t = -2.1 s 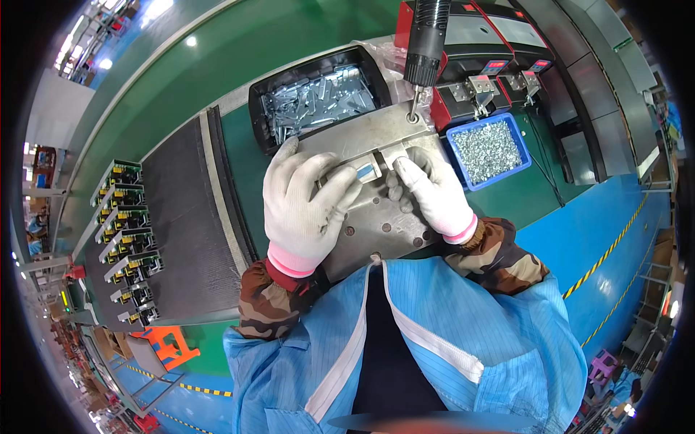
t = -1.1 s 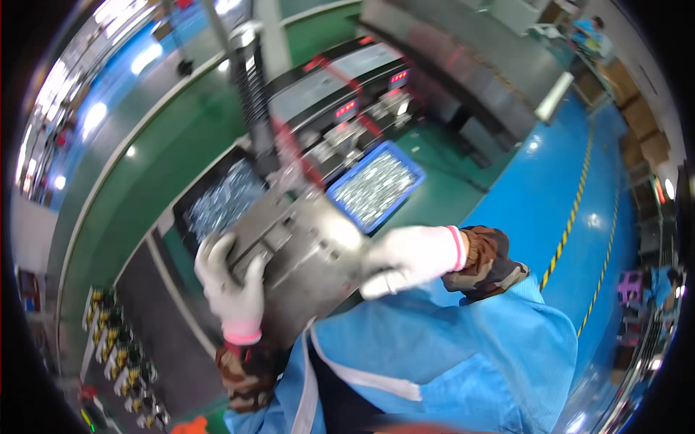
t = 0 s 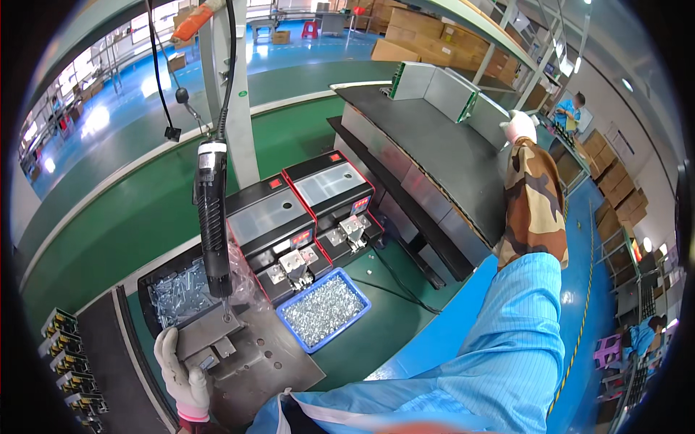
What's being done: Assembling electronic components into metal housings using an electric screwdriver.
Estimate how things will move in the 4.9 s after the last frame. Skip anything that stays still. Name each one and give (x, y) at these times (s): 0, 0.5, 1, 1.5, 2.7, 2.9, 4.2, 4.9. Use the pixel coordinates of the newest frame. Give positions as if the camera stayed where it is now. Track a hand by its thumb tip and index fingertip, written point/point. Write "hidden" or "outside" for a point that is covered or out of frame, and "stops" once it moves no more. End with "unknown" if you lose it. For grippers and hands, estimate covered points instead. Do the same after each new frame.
black electric screwdriver: (213, 217) (213, 217) (213, 217) (213, 217) (213, 217) (213, 217) (231, 224) (405, 178)
aluminium housing with circuit board: (489, 117) (498, 116) (277, 380) (259, 380) (253, 370) (256, 377) (238, 353) (227, 354)
left hand: (197, 370)/(170, 330) (214, 374)/(157, 334) (226, 414)/(214, 393) (233, 406)/(223, 387) (231, 395)/(220, 380) (226, 397)/(220, 385) (235, 378)/(196, 335) (230, 376)/(190, 330)
right hand: (499, 126)/(506, 118) (506, 174)/(498, 162) (280, 384)/(255, 359) (275, 393)/(271, 364) (268, 371)/(253, 344) (268, 369)/(256, 345) (228, 223)/(216, 195) (382, 168)/(390, 153)

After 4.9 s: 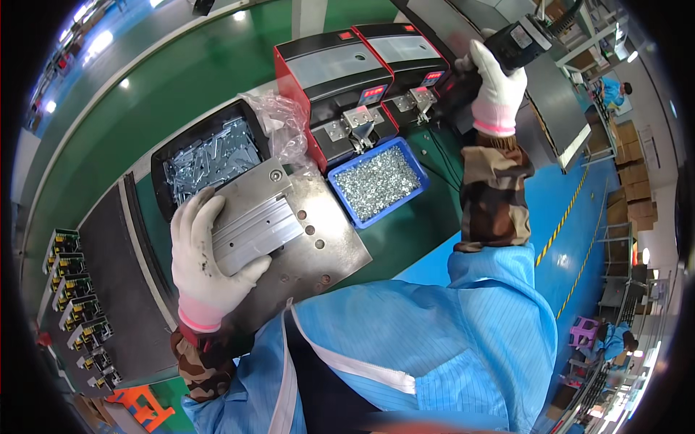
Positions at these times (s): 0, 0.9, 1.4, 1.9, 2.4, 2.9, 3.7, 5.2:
black electric screwdriver: (494, 61) (205, 183) (161, 204) (145, 229) (141, 237) (300, 98) (306, 177) (110, 240)
right hand: (473, 43)/(480, 34) (262, 135)/(215, 45) (223, 157)/(178, 70) (275, 216)/(191, 152) (204, 168)/(191, 127) (193, 204)/(200, 112) (427, 60)/(420, 110) (151, 217)/(132, 181)

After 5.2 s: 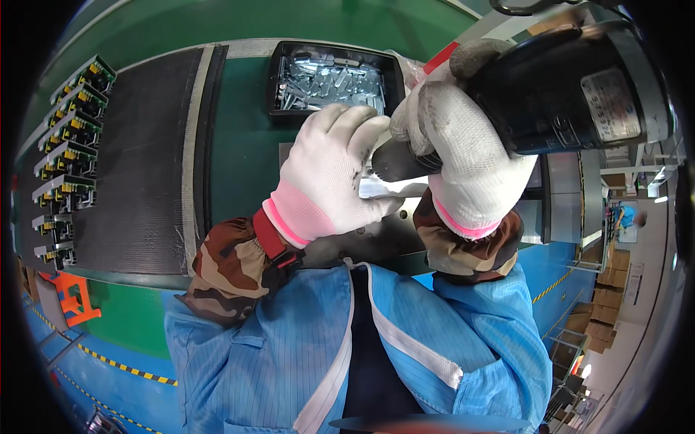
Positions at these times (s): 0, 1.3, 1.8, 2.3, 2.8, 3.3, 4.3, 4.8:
black electric screwdriver: (521, 103) (527, 118) (493, 61) stops
aluminium housing with circuit board: (389, 182) (385, 173) (389, 166) (388, 184) (216, 240) (135, 183) (82, 204) (72, 207)
left hand: (389, 202)/(387, 126) (377, 193)/(377, 119) (349, 202)/(338, 173) (352, 222)/(335, 195) (177, 268)/(175, 249) (138, 212)/(135, 195) (87, 216)/(79, 219) (87, 214)/(77, 217)
right hand: (439, 98)/(438, 55) (546, 88)/(534, 84) (408, 192)/(411, 165) (410, 204)/(409, 180) (328, 280)/(313, 223) (337, 260)/(327, 224) (345, 234)/(339, 209) (338, 245)/(329, 216)

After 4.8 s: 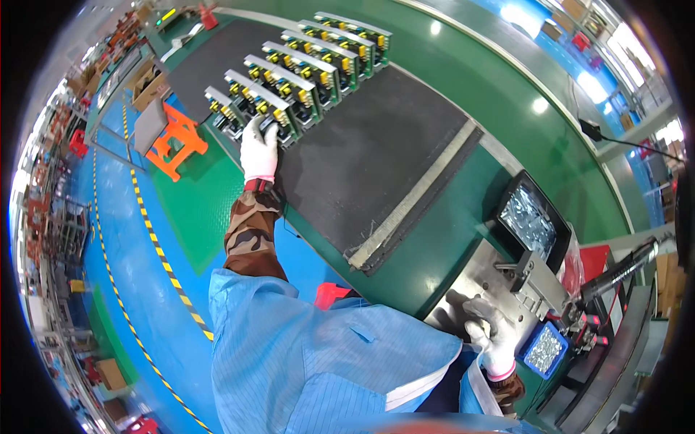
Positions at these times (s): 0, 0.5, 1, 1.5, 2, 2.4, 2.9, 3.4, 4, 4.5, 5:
aluminium housing with circuit board: hidden hidden (657, 329) (657, 329) (657, 329) (657, 329) (657, 329) hidden hidden (585, 383) (492, 326)
small flat metal clamp strip: hidden hidden hidden (547, 205) (535, 300) (526, 297) (523, 296) stops
left hand: (274, 126)/(261, 118) (305, 132)/(288, 107) (510, 215)/(519, 198) (536, 206)/(541, 198) (510, 296)/(525, 290) (505, 300)/(512, 289) (502, 282)/(528, 257) (505, 292)/(522, 248) (506, 303)/(520, 246) (522, 345)/(573, 305) (454, 314)/(466, 298)
right hand: (467, 326)/(473, 305) (534, 340)/(537, 336) (538, 340)/(541, 337) (539, 342)/(543, 340) (523, 310)/(526, 310) (526, 308)/(529, 310) (531, 296)/(508, 300) (656, 318)/(661, 316) unknown

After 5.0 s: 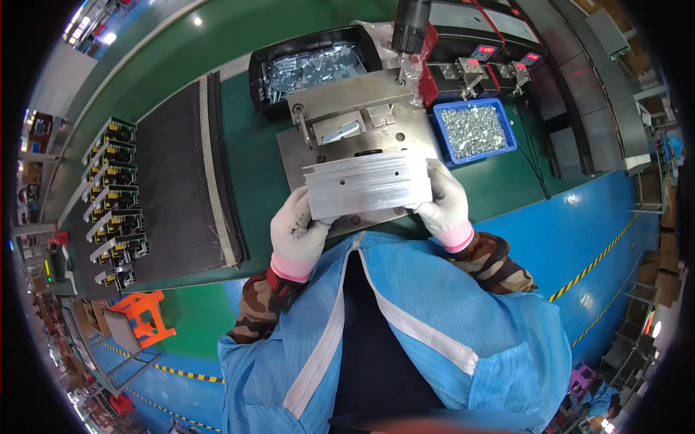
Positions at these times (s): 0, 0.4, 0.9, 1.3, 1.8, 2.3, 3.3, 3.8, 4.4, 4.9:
black electric screwdriver: (412, 22) (412, 22) (412, 22) (412, 22) (412, 22) (412, 22) (412, 22) outside (587, 66) (570, 59)
aluminium housing with circuit board: (367, 184) (365, 190) (390, 166) (367, 145) (361, 155) (363, 158) (360, 129) (358, 139) stops
left hand: (333, 211)/(325, 189) (322, 219)/(325, 190) (354, 208)/(347, 185) (343, 194)/(334, 176) (324, 191)/(326, 176) (330, 194)/(329, 176) (341, 175)/(297, 110) (354, 166)/(359, 117) (353, 165)/(351, 116) (349, 165)/(351, 116)
right hand: (402, 201)/(407, 169) (399, 205)/(401, 166) (427, 182)/(417, 153) (404, 158)/(401, 132) (395, 179)/(400, 136) (404, 175)/(407, 141) (468, 91)/(471, 62) outside (569, 44)/(573, 38) (566, 38)/(564, 30)

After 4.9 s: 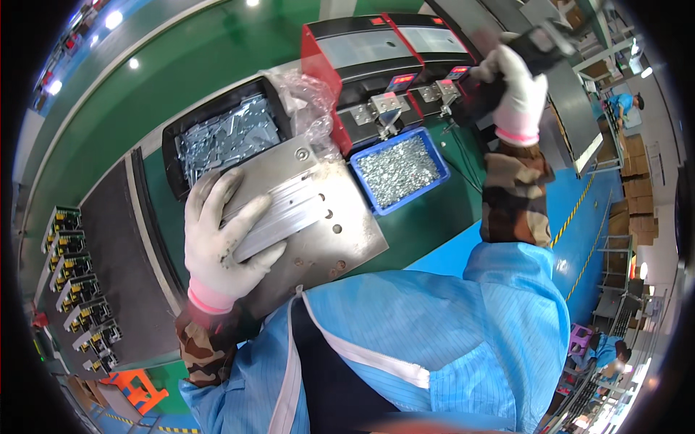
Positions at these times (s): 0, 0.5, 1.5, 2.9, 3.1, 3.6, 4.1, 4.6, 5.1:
black electric screwdriver: (508, 72) (345, 83) (352, 84) (282, 110) (242, 103) (212, 135) (203, 139) (230, 122) (248, 130)
left hand: (273, 242)/(263, 196) (280, 239)/(271, 193) (286, 236)/(236, 169) (288, 234)/(231, 168) (289, 237)/(233, 167) (291, 232)/(231, 167) (294, 228)/(241, 180) (289, 230)/(232, 168) (293, 235)/(229, 169)
right hand: (503, 47)/(500, 37) (331, 48)/outside (256, 95)/(246, 103) (191, 123)/(203, 210) (164, 139)/(134, 107) (160, 172)/(134, 143) (154, 175)/(131, 121) (172, 161)/(145, 103) (178, 190)/(133, 141)

